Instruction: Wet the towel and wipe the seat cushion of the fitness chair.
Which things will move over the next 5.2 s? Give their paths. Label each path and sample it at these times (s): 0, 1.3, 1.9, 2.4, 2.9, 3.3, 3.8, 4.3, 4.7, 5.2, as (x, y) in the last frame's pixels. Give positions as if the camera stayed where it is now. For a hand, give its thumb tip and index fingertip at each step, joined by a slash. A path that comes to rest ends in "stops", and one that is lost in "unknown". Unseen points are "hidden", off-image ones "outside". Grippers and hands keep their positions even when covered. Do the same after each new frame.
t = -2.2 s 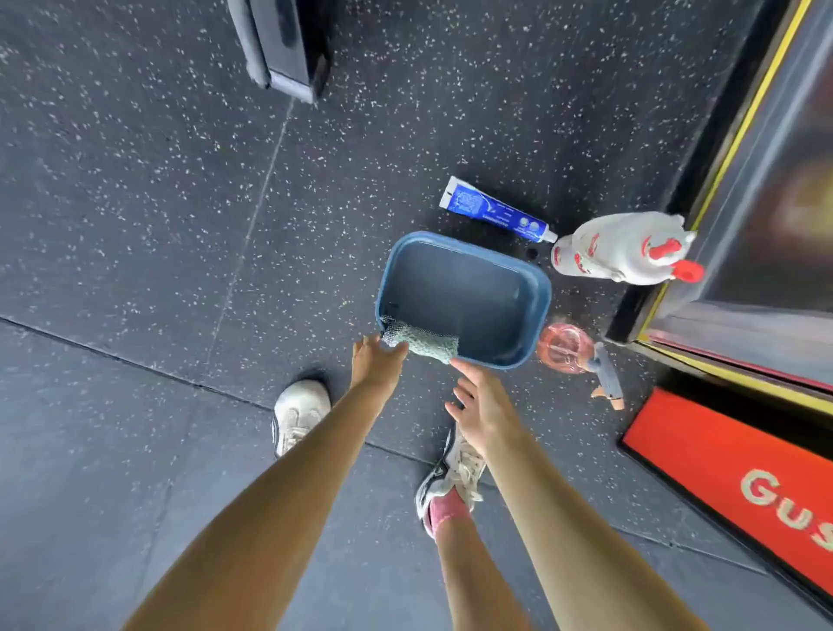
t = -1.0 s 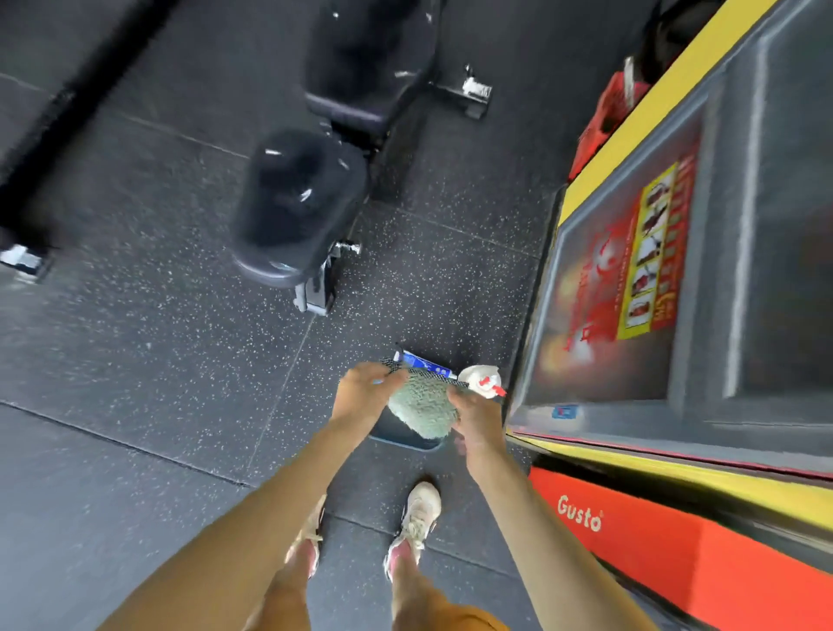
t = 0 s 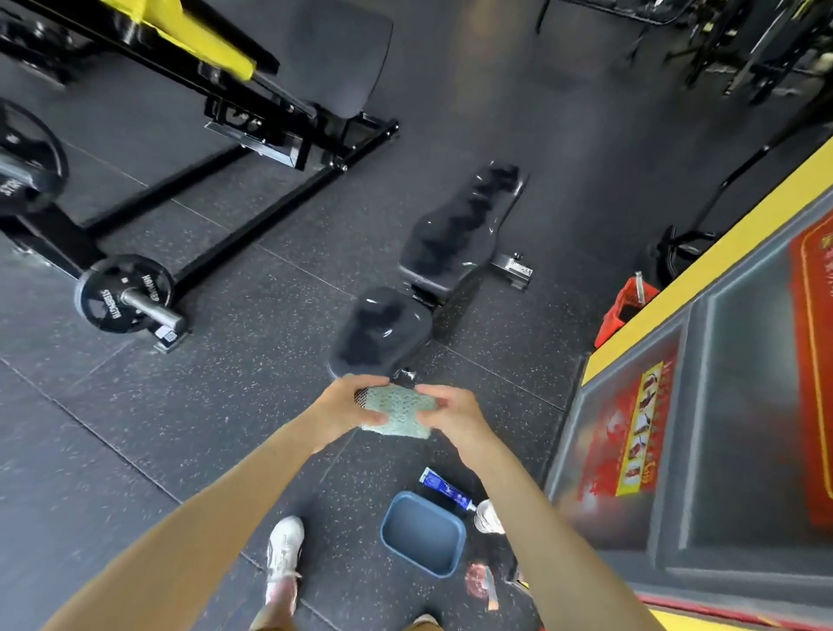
green mesh cleaning cloth: (397, 411) (354, 299) (378, 302) (381, 294) (401, 296) (401, 294) (429, 322) (424, 310) (413, 300) (410, 302)
left hand: (384, 423)/(389, 386) (344, 292)/(340, 283) (377, 306)/(373, 296) (372, 294)/(381, 288) (386, 301)/(400, 292) (389, 303)/(401, 293) (414, 322)/(430, 318) (412, 310)/(427, 303) (400, 303)/(415, 294) (395, 303)/(411, 294)
right hand: (420, 421)/(416, 393) (351, 294)/(365, 304) (388, 297)/(380, 314) (400, 326)/(417, 322) (425, 329)/(429, 325) (430, 332)/(429, 325) (426, 338)/(429, 333) (424, 343)/(442, 340) (424, 337)/(439, 334) (402, 325)/(432, 317)

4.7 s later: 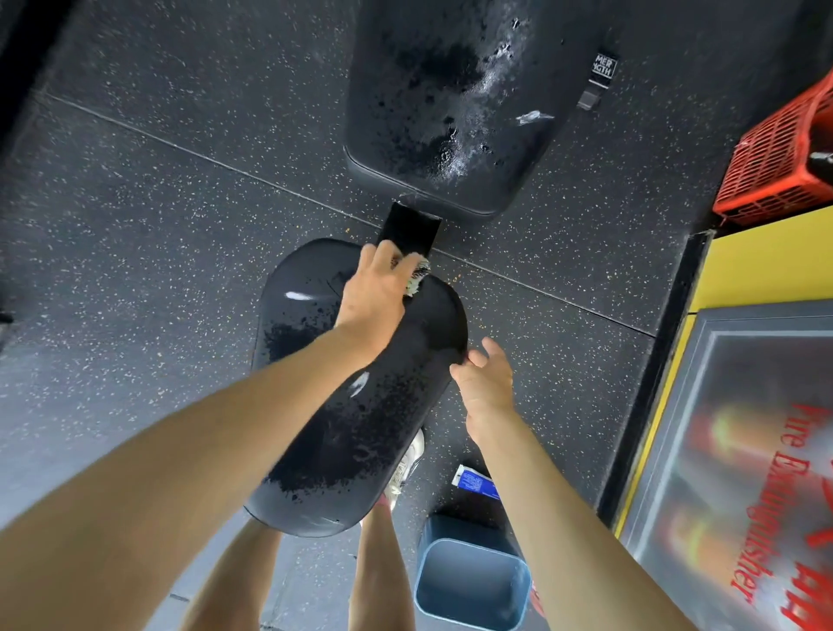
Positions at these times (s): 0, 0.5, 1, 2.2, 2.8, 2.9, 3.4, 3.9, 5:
green mesh cleaning cloth: (416, 276) (408, 288) (348, 274) (327, 302) (307, 315) (307, 321) (277, 269) (285, 299) (374, 353)
left hand: (383, 291)/(418, 256) (370, 296)/(409, 261) (318, 277)/(355, 254) (287, 303)/(332, 286) (269, 325)/(309, 297) (266, 324)/(307, 302) (246, 292)/(261, 250) (256, 311)/(284, 281) (328, 360)/(372, 340)
right hand: (457, 375)/(485, 341) (399, 353)/(467, 308) (407, 358)/(462, 314) (403, 356)/(469, 322) (399, 357)/(460, 328) (400, 357)/(460, 328) (400, 358)/(460, 329) (400, 357)/(461, 329) (400, 356)/(452, 332)

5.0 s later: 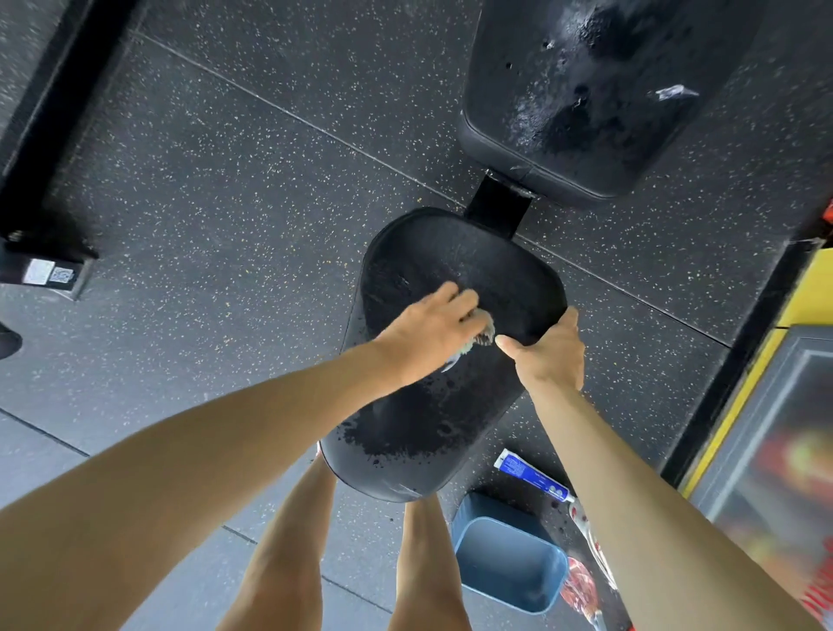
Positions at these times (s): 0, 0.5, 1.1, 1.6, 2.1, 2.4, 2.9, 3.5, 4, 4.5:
green mesh cleaning cloth: (478, 334) (491, 299) (536, 374) (556, 336) (518, 422) (518, 395) (503, 425) (511, 377) (461, 362) (428, 351)
left hand: (430, 336)/(478, 320) (447, 312)/(485, 280) (502, 358)/(532, 358) (520, 329)/(563, 317) (490, 397)/(526, 405) (484, 386)/(524, 381) (462, 410)/(499, 407) (466, 376)/(497, 370) (423, 353)/(449, 348) (395, 380)/(423, 346)
right hand: (498, 340)/(554, 322) (539, 364)/(542, 343) (557, 378)/(548, 348) (556, 406)/(542, 375) (550, 413)/(533, 392) (546, 425)/(524, 396) (535, 423)/(520, 398) (524, 413)/(526, 392) (487, 410)/(533, 361) (496, 422)/(534, 363)

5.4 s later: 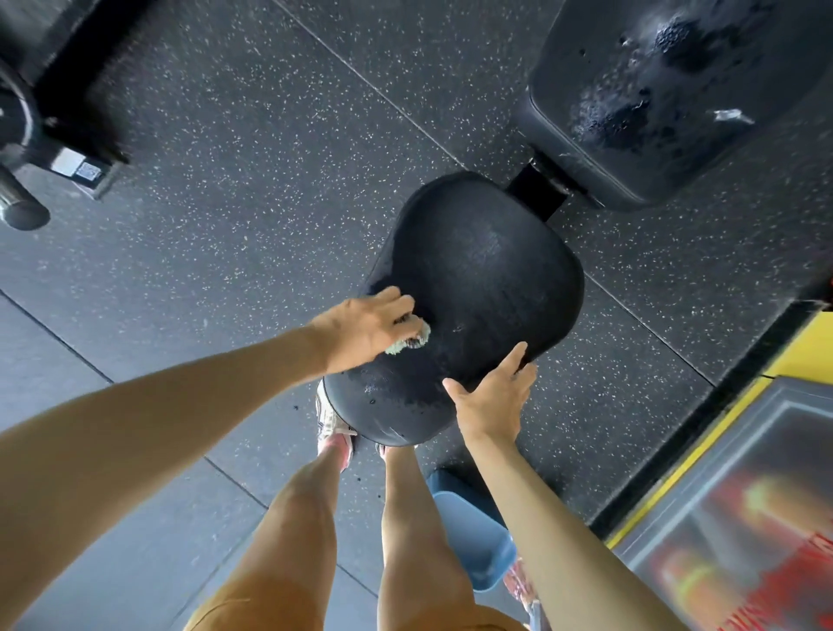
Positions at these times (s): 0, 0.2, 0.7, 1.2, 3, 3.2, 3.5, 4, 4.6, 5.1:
green mesh cleaning cloth: (410, 337) (400, 275) (413, 256) (428, 192) (393, 371) (411, 390) (423, 376) (416, 420) (462, 420) (461, 382)
left hand: (365, 326)/(412, 325) (360, 274)/(396, 250) (374, 258)/(407, 239) (391, 191)/(424, 185) (371, 362)/(413, 351) (383, 374)/(426, 369) (388, 367)/(436, 355) (405, 396)/(439, 404) (461, 403)/(491, 412) (431, 378)/(466, 371)
right hand: (450, 377)/(529, 342) (448, 375)/(527, 342) (441, 372)/(525, 344) (439, 369)/(528, 357) (462, 409)/(474, 396) (461, 415)/(475, 399) (467, 404)/(467, 394) (474, 411)/(459, 401) (521, 430)/(479, 407) (501, 425)/(470, 415)

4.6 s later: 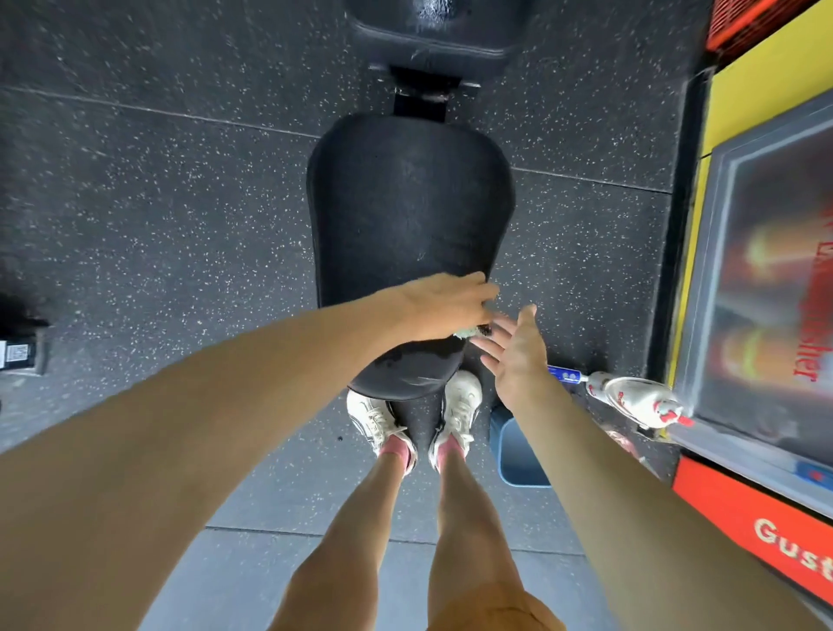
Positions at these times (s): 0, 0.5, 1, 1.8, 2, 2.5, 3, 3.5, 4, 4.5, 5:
green mesh cleaning cloth: (474, 330) (453, 300) (451, 391) (373, 370) (339, 351) (319, 347) (434, 415) (442, 386) (479, 428) (437, 382) (388, 311)
left hand: (464, 315)/(494, 309) (426, 312)/(451, 288) (407, 405)/(443, 382) (348, 391)/(358, 350) (319, 380)/(326, 339) (297, 377)/(307, 352) (415, 426)/(425, 400) (425, 420)/(437, 384) (456, 418)/(480, 397) (438, 368)/(446, 372) (384, 282)/(405, 300)
right hand: (528, 306)/(482, 314) (510, 316)/(480, 328) (473, 359)/(482, 326) (469, 400)/(460, 351) (462, 394)/(457, 350) (472, 380)/(456, 347) (477, 375)/(455, 348) (496, 376)/(474, 355) (511, 395)/(489, 377) (480, 378)/(467, 371) (400, 320)/(394, 305)

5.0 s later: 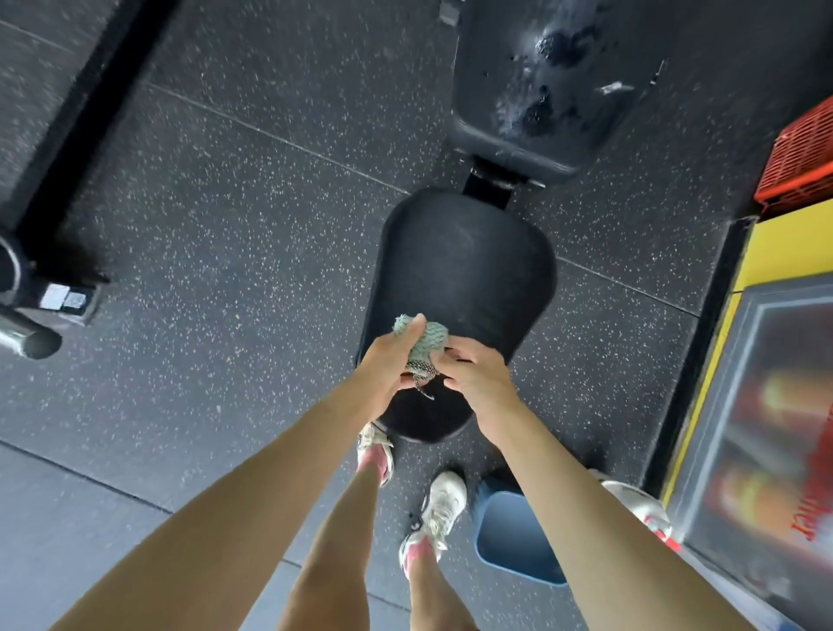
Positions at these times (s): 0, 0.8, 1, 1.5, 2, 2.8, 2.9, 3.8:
green mesh cleaning cloth: (422, 346) (474, 195) (500, 242) (475, 231) (523, 229) (526, 347) (529, 297) (432, 229)
left hand: (426, 321)/(438, 341) (449, 205)/(459, 170) (471, 246)/(498, 219) (441, 234)/(471, 218) (493, 227)/(520, 214) (495, 338)/(531, 340) (499, 299)/(534, 285) (399, 232)/(428, 219)
right hand: (431, 357)/(429, 343) (519, 284)/(539, 260) (520, 288)/(547, 262) (543, 293)/(556, 269) (571, 297)/(551, 277) (574, 310)/(552, 295) (574, 308)/(560, 290) (531, 320)/(554, 288)

